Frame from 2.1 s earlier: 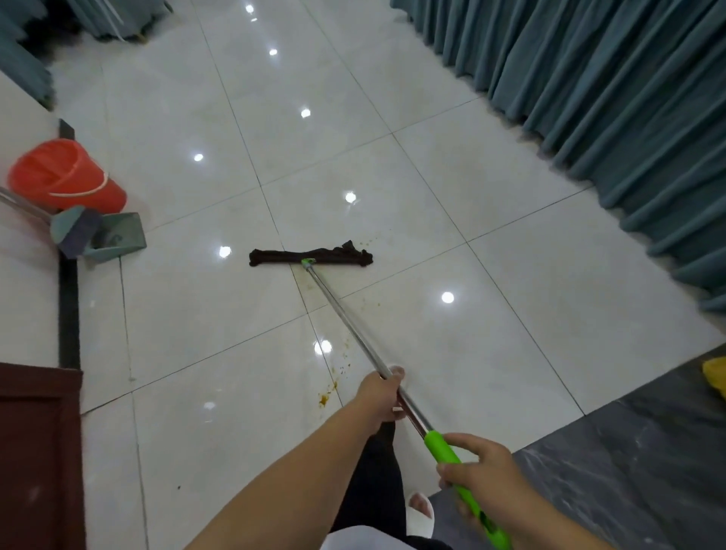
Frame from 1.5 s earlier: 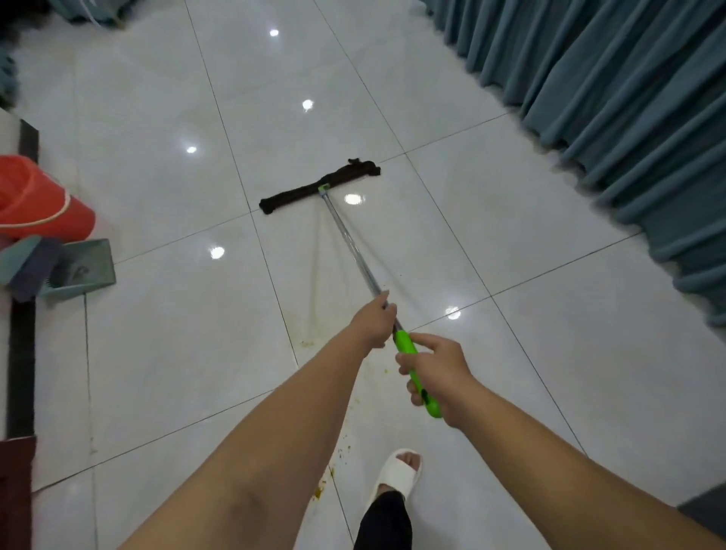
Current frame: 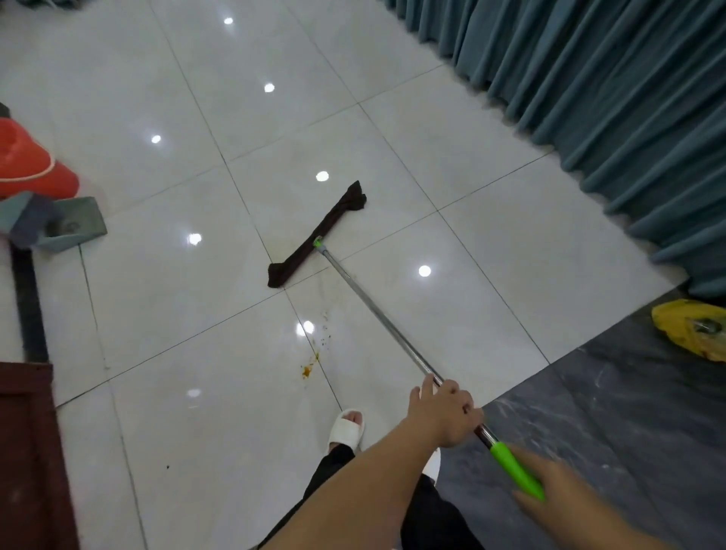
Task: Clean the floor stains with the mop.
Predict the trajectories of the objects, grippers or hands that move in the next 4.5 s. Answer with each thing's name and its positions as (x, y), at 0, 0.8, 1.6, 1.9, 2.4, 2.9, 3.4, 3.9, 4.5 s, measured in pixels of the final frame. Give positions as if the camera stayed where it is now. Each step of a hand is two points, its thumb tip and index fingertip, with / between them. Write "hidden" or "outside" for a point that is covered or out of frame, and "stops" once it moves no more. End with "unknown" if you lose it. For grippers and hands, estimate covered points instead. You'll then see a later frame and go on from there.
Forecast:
flat mop with green grip and brown cloth head: (380, 316) (240, 308) (486, 508) (423, 480) (292, 400) (336, 411) (517, 528) (492, 546) (371, 406)
left hand: (481, 408)/(468, 408) (308, 342)/(305, 331) outside outside/(507, 530) (307, 433)/(317, 406) (354, 457)/(347, 421) outside/(546, 546) outside (399, 425)/(391, 409)
right hand: (522, 498)/(491, 450) (324, 393)/(319, 375) outside outside (356, 505)/(355, 483) (418, 507)/(417, 490) outside outside (428, 509)/(443, 507)

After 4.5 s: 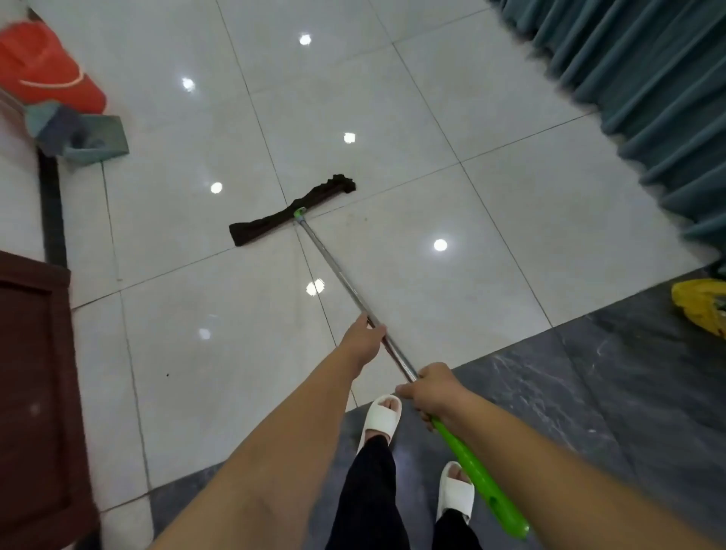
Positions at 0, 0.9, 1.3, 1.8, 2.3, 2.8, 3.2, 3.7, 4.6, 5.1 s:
flat mop with green grip and brown cloth head: (357, 299) (417, 349) (345, 280) (341, 441) (373, 548) (227, 479) (152, 443) (210, 412) (124, 227) (114, 193)
left hand: (383, 324)/(378, 314) (481, 438)/(472, 420) (367, 303)/(373, 308) (402, 465)/(402, 466) outside (284, 503)/(272, 469) (201, 460)/(200, 434) (305, 464)/(305, 455) (167, 251)/(172, 249) (147, 210)/(153, 212)
right hand: (399, 394)/(414, 392) (507, 542)/(517, 539) (391, 380)/(399, 380) outside outside outside (212, 532)/(225, 504) (318, 545)/outside (155, 273)/(160, 275) (133, 232)/(137, 233)

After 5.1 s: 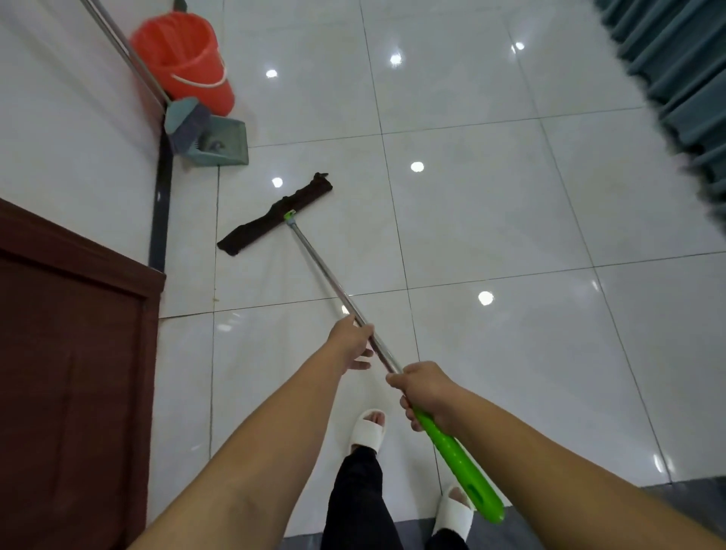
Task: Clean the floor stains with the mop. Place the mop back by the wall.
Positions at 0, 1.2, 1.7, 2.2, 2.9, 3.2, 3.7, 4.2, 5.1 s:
flat mop with green grip and brown cloth head: (352, 308) outside (596, 513) (350, 323) (157, 66) outside outside outside outside
left hand: (372, 327)/(371, 325) (639, 544)/(607, 517) (536, 464)/(569, 456) (377, 296)/(378, 306) (202, 108)/(214, 114) (122, 55)/(127, 39) outside outside outside
right hand: (388, 380)/(398, 387) outside outside (265, 291)/(334, 319) outside outside outside outside outside

